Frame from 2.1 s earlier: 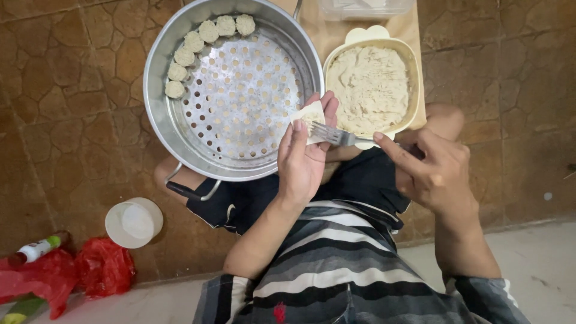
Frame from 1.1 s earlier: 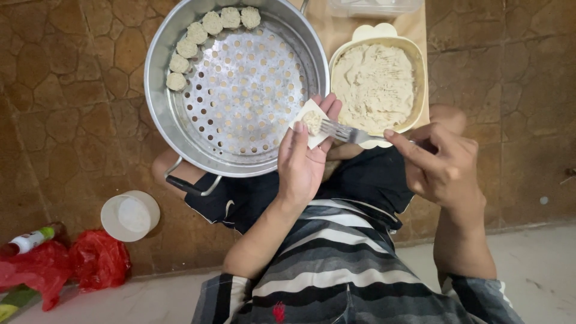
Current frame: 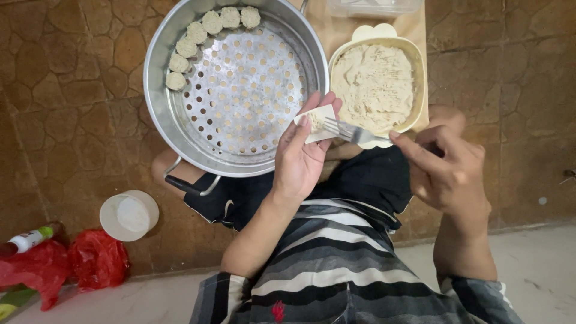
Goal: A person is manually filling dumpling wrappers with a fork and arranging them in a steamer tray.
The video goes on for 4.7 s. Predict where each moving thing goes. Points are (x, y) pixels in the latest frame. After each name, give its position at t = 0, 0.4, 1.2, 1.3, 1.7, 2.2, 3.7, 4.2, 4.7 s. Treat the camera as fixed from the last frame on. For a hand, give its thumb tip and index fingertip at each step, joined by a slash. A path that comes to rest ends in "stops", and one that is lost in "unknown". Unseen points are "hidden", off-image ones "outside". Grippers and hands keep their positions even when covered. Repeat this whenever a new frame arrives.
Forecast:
metal fork: (376, 138) (370, 134) (372, 134) (371, 134) (371, 139) (373, 136) (407, 116) (411, 117) (425, 119)
square dumpling wrapper with filling: (316, 124) (319, 126) (321, 123) (322, 124) (318, 120) (317, 121) (338, 151) (342, 150) (353, 156)
left hand: (306, 121)/(318, 95) (309, 122)/(324, 98) (311, 125)/(335, 100) (314, 126)/(335, 103) (310, 123)/(325, 97) (310, 130)/(327, 100) (332, 146)/(351, 131) (337, 144)/(352, 130) (349, 152)/(365, 140)
right hand: (415, 153)/(394, 132) (411, 146)/(387, 130) (410, 143)/(389, 130) (410, 145)/(388, 130) (410, 154)/(389, 134) (414, 150)/(390, 131) (429, 113)/(436, 118) (427, 115)/(439, 122) (451, 119)/(454, 115)

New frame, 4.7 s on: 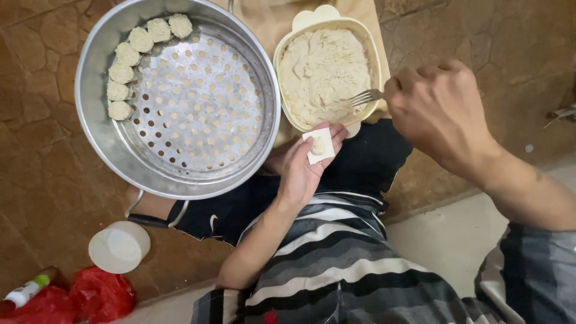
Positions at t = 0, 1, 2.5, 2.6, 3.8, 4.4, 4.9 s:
metal fork: (380, 95) (369, 50) (369, 65) (369, 66) (372, 72) (354, 114) (340, 125)
square dumpling wrapper with filling: (319, 145) (318, 136) (320, 134) (320, 134) (319, 132) (302, 123) (291, 133)
left hand: (313, 141)/(328, 125) (311, 128)/(329, 113) (313, 126)/(331, 111) (312, 126)/(330, 110) (311, 125)/(327, 110) (288, 119)/(304, 90) (275, 133)/(291, 96)
right hand: (406, 90)/(408, 85) (388, 42)/(402, 51) (382, 58)/(399, 65) (379, 63)/(398, 68) (386, 64)/(403, 75) (375, 105)/(366, 113) (373, 116)/(349, 119)

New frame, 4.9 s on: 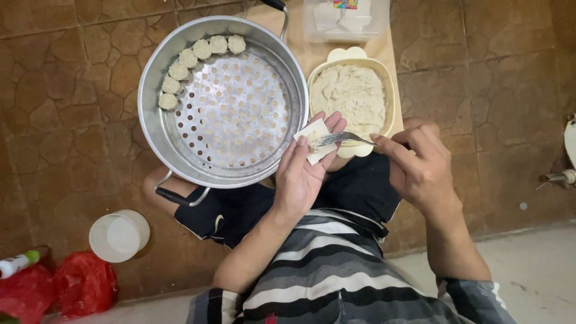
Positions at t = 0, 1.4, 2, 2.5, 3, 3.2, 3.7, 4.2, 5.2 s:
metal fork: (360, 139) (367, 145) (397, 109) (398, 91) (383, 80) (383, 82) (379, 93) (375, 97) (377, 103)
square dumpling wrapper with filling: (316, 141) (322, 137) (327, 135) (335, 131) (336, 127) (335, 125) stops
left hand: (304, 138)/(320, 112) (309, 125)/(327, 106) (318, 123)/(333, 110) (328, 119)/(345, 111) (328, 115)/(345, 105) (328, 114)/(344, 104) (325, 113)/(343, 102) stops
right hand: (389, 135)/(368, 135) (399, 144)/(381, 140) (425, 116)/(413, 115) (414, 97)/(409, 94) (409, 96)/(400, 91) (408, 101)/(400, 95) (405, 113)/(394, 101) (405, 111)/(395, 105) (404, 113)/(394, 111)

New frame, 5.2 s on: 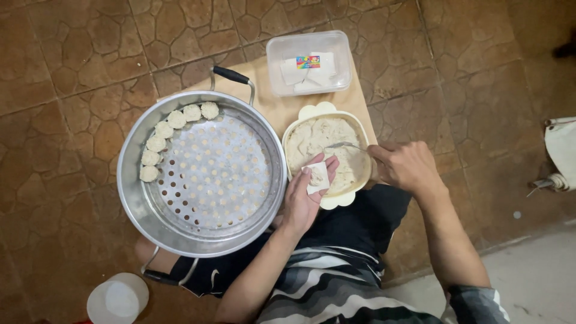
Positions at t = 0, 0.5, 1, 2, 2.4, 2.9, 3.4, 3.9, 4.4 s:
metal fork: (357, 148) (375, 150) (344, 170) (348, 187) (348, 192) (357, 182) (353, 178) (352, 179) (358, 177)
square dumpling wrapper with filling: (316, 177) (308, 177) (305, 176) (301, 184) (301, 183) (308, 182) stops
left hand: (307, 168)/(320, 153) (297, 170)/(305, 151) (293, 170)/(301, 144) (288, 179)/(300, 152) (287, 181)/(294, 152) (297, 184)/(307, 156) (297, 184)/(309, 156) (291, 179)/(303, 154) (292, 181)/(305, 156)
right hand: (383, 155)/(374, 152) (396, 154)/(398, 166) (376, 172)/(358, 172) (371, 178)/(359, 177) (391, 181)/(365, 178) (379, 177)/(372, 172) (377, 178)/(370, 177) (371, 178)/(361, 180) (380, 175)/(369, 179)

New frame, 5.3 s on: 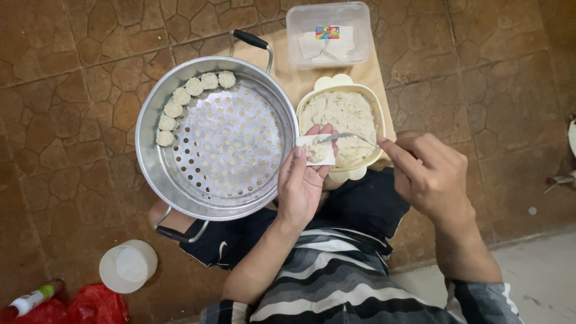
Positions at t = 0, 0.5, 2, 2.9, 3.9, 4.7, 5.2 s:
metal fork: (362, 138) (368, 149) (369, 144) (360, 144) (355, 150) stops
right hand: (399, 142)/(381, 141) (390, 144)/(377, 146) (404, 154)/(384, 142) (391, 144)/(372, 147) (380, 147)/(367, 148) (390, 144)/(375, 148) (386, 145)/(366, 150)

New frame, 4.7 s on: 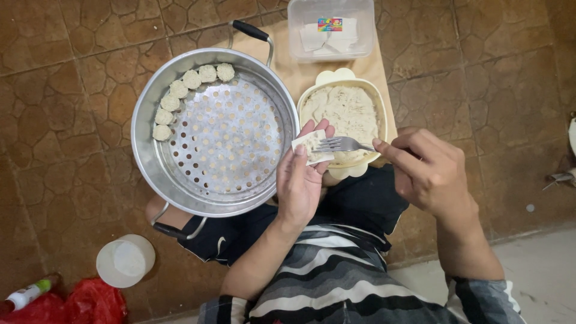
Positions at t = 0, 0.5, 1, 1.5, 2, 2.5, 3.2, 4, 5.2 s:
metal fork: (363, 147) (361, 148) (353, 150) (365, 152) (374, 144) (361, 154) (370, 144) (356, 153) (364, 149)
right hand: (395, 142)/(379, 146) (391, 143)/(371, 148) (387, 155)/(365, 149) (406, 165)/(379, 148) (414, 151)/(392, 137) (406, 151)/(379, 143) (417, 147)/(384, 141) (391, 156)/(371, 149) (417, 135)/(380, 137)

